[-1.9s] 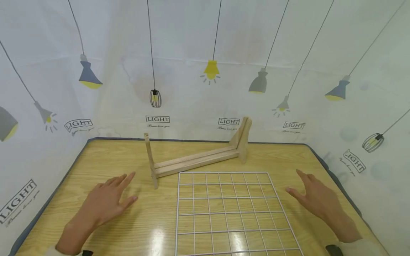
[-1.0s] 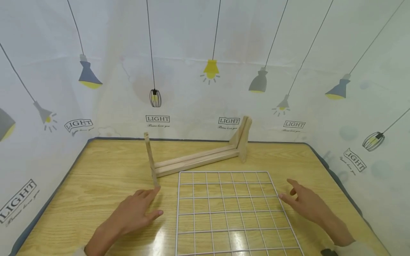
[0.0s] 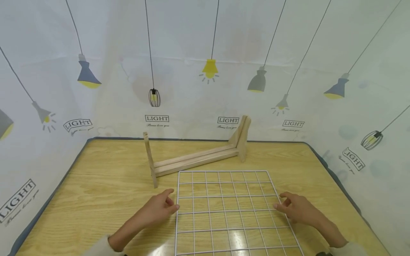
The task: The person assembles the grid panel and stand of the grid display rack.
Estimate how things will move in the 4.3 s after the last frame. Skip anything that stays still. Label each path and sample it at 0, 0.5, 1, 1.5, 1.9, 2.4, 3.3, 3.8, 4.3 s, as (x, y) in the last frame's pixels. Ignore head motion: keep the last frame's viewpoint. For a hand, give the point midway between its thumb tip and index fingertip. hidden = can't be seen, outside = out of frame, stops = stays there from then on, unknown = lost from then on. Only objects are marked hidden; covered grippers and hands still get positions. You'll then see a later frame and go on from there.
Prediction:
white wire grid panel: (233, 211) (232, 211) (232, 210) (234, 206) (232, 200) (230, 194) (230, 187) (229, 181) (228, 176)
left hand: (179, 195) (178, 194) (180, 198) (181, 193) (178, 188) (177, 183) (180, 175) (178, 165) (176, 163)
right hand: (274, 196) (277, 197) (278, 199) (277, 197) (276, 193) (276, 186) (276, 177) (275, 171) (275, 167)

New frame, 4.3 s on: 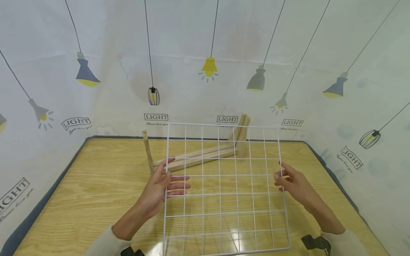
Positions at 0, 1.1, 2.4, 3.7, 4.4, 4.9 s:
white wire grid panel: (227, 175) (225, 168) (231, 162) (234, 160) stops
left hand: (175, 162) (172, 158) (176, 153) (179, 152) stops
right hand: (274, 165) (262, 160) (222, 171) (222, 165) stops

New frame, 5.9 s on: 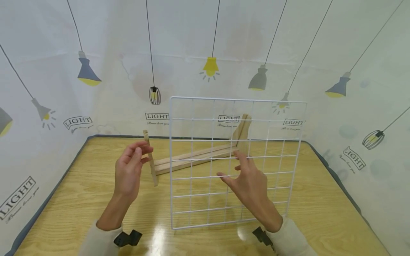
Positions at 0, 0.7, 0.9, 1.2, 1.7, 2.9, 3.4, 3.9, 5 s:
white wire grid panel: (238, 158) (239, 155) (239, 155) (241, 154) (241, 150) (243, 144) (247, 140) (245, 134) (249, 121)
wooden rack stand: (197, 157) (196, 159) (197, 160) (196, 159) (197, 159) (201, 162) (207, 169) (212, 176) (214, 177)
left hand: (149, 144) (154, 150) (154, 150) (153, 149) (153, 150) (157, 150) (161, 153) (165, 156) (166, 159)
right hand: (225, 162) (227, 159) (227, 159) (228, 157) (228, 154) (229, 149) (231, 144) (230, 139) (231, 124)

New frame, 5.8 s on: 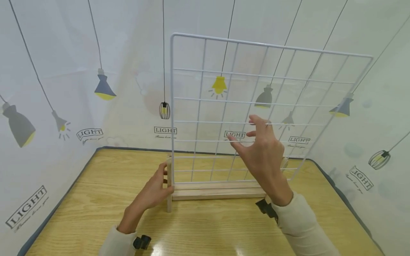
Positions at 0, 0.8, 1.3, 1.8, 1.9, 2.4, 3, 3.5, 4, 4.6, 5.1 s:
white wire grid panel: (256, 123) (258, 115) (255, 114) (254, 114) (255, 113) (257, 108) (260, 104) (260, 103) (258, 102) (256, 103) (254, 104)
right hand: (238, 127) (238, 119) (237, 118) (236, 118) (236, 117) (237, 112) (239, 108) (239, 106) (238, 106) stops

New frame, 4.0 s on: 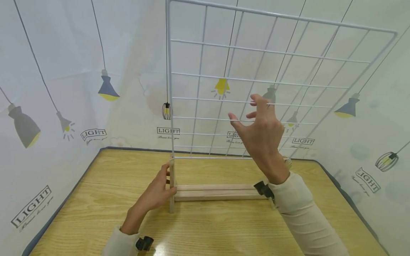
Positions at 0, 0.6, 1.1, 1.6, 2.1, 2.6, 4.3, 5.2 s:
white wire grid panel: (261, 102) (259, 103) (256, 105) (254, 106) (253, 107) (251, 108) (249, 114) (246, 117)
right hand: (240, 106) (239, 107) (237, 108) (236, 109) (235, 111) (235, 112) (232, 117) (231, 120)

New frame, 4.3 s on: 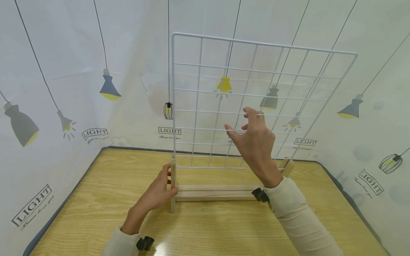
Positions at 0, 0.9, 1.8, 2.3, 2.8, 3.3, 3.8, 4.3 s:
white wire grid panel: (251, 114) (248, 117) (247, 119) (245, 122) stops
left hand: (178, 172) (178, 172) (182, 145) stops
right hand: (234, 118) (233, 120) (232, 123) (231, 126) (239, 130) (291, 132) (291, 138) (291, 138)

